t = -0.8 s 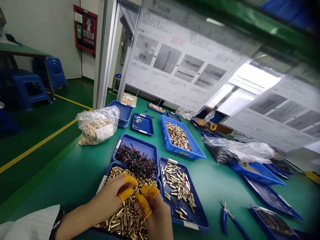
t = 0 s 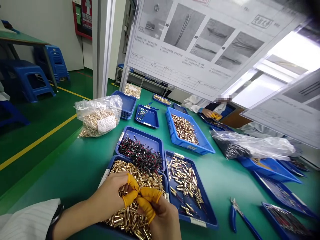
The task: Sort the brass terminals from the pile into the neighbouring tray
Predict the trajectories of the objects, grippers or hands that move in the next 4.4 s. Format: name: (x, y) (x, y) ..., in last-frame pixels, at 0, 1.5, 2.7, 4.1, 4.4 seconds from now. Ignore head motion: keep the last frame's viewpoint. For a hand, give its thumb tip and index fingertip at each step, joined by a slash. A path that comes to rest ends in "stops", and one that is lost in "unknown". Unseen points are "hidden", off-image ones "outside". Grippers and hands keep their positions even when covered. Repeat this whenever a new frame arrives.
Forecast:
right hand: (140, 198)/(140, 194) (142, 197)/(138, 193) (142, 197)/(142, 208) unknown

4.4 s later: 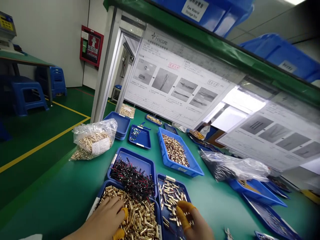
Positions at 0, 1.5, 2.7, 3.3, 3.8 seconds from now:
brass terminal sleeve: hidden (130, 217) (127, 214) (127, 216) (129, 224)
small black wired insert: hidden hidden (132, 219) (132, 223) (133, 229)
left hand: (113, 229)/(124, 225) (128, 217)/(130, 217) (127, 216)/(129, 211) (125, 215)/(131, 215) (122, 222)/(130, 227)
right hand: (173, 203)/(172, 202) (129, 220)/(128, 227) (131, 225)/(127, 221) (131, 228)/(126, 231) (129, 229)/(131, 233)

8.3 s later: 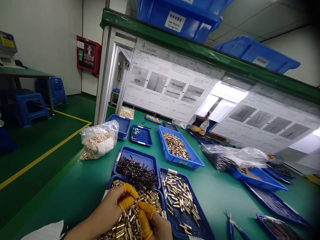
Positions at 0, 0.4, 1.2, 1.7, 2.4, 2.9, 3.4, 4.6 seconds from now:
brass terminal sleeve: (136, 201) (136, 206) (135, 217) (132, 221) hidden hidden hidden hidden
brass terminal sleeve: hidden hidden hidden hidden hidden hidden (135, 200) (138, 208)
small black wired insert: hidden hidden hidden hidden hidden (140, 175) (139, 200) (139, 211)
left hand: (133, 199)/(137, 197) (133, 204)/(138, 204) (137, 214)/(134, 213) (138, 223)/(131, 219) (112, 210)/(127, 212) (122, 206)/(127, 215) (136, 204)/(134, 210) (137, 206)/(136, 214)
right hand: (139, 209)/(134, 205) (136, 211)/(134, 207) (139, 218)/(134, 207) unknown

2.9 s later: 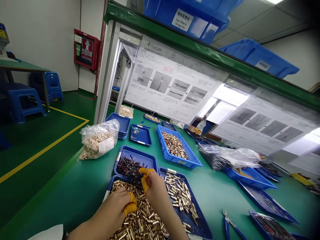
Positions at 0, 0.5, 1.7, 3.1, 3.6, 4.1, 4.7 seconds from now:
brass terminal sleeve: hidden (137, 201) (140, 209) (141, 207) (142, 212) (162, 198) hidden
small black wired insert: (141, 175) (141, 201) (142, 211) hidden hidden hidden hidden
left hand: (123, 207)/(129, 215) (138, 205)/(136, 211) (139, 207)/(138, 215) (136, 208)/(140, 217) (134, 209)/(139, 213) (127, 196)/(133, 189) (138, 203)/(140, 203)
right hand: (146, 179)/(141, 182) (142, 208)/(145, 204) (141, 211)/(138, 215) (142, 209)/(141, 213) (147, 206)/(137, 202) (165, 197)/(164, 194) (136, 212)/(136, 211)

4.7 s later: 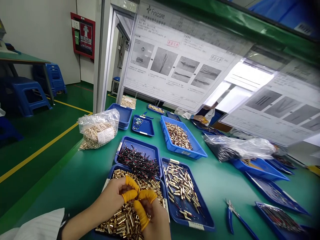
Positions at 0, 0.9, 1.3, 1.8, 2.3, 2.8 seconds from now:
brass terminal sleeve: (138, 195) (135, 186) (136, 189) (138, 194) stops
small black wired insert: (138, 199) (140, 198) (143, 197) stops
left hand: (136, 192)/(139, 192) (130, 193)/(134, 192) (120, 201)/(130, 203) (131, 193)/(136, 195) stops
right hand: (135, 201)/(135, 199) (141, 198)/(144, 196) (141, 200)/(141, 200) (145, 200)/(141, 198) (146, 199)/(143, 193) (146, 198)/(143, 193)

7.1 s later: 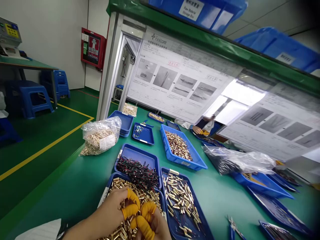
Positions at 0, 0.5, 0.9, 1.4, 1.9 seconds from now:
brass terminal sleeve: (138, 211) (134, 197) (135, 202) (134, 202) (141, 216)
small black wired insert: (140, 215) (138, 212) (140, 206) (139, 207) hidden
left hand: (136, 205)/(136, 211) (133, 196)/(135, 194) (134, 203)/(137, 198) (134, 204)/(139, 202) (132, 213)/(136, 218)
right hand: (138, 218)/(139, 216) (138, 212)/(138, 215) (142, 212)/(139, 208) (140, 211)/(136, 208) (149, 211)/(142, 210)

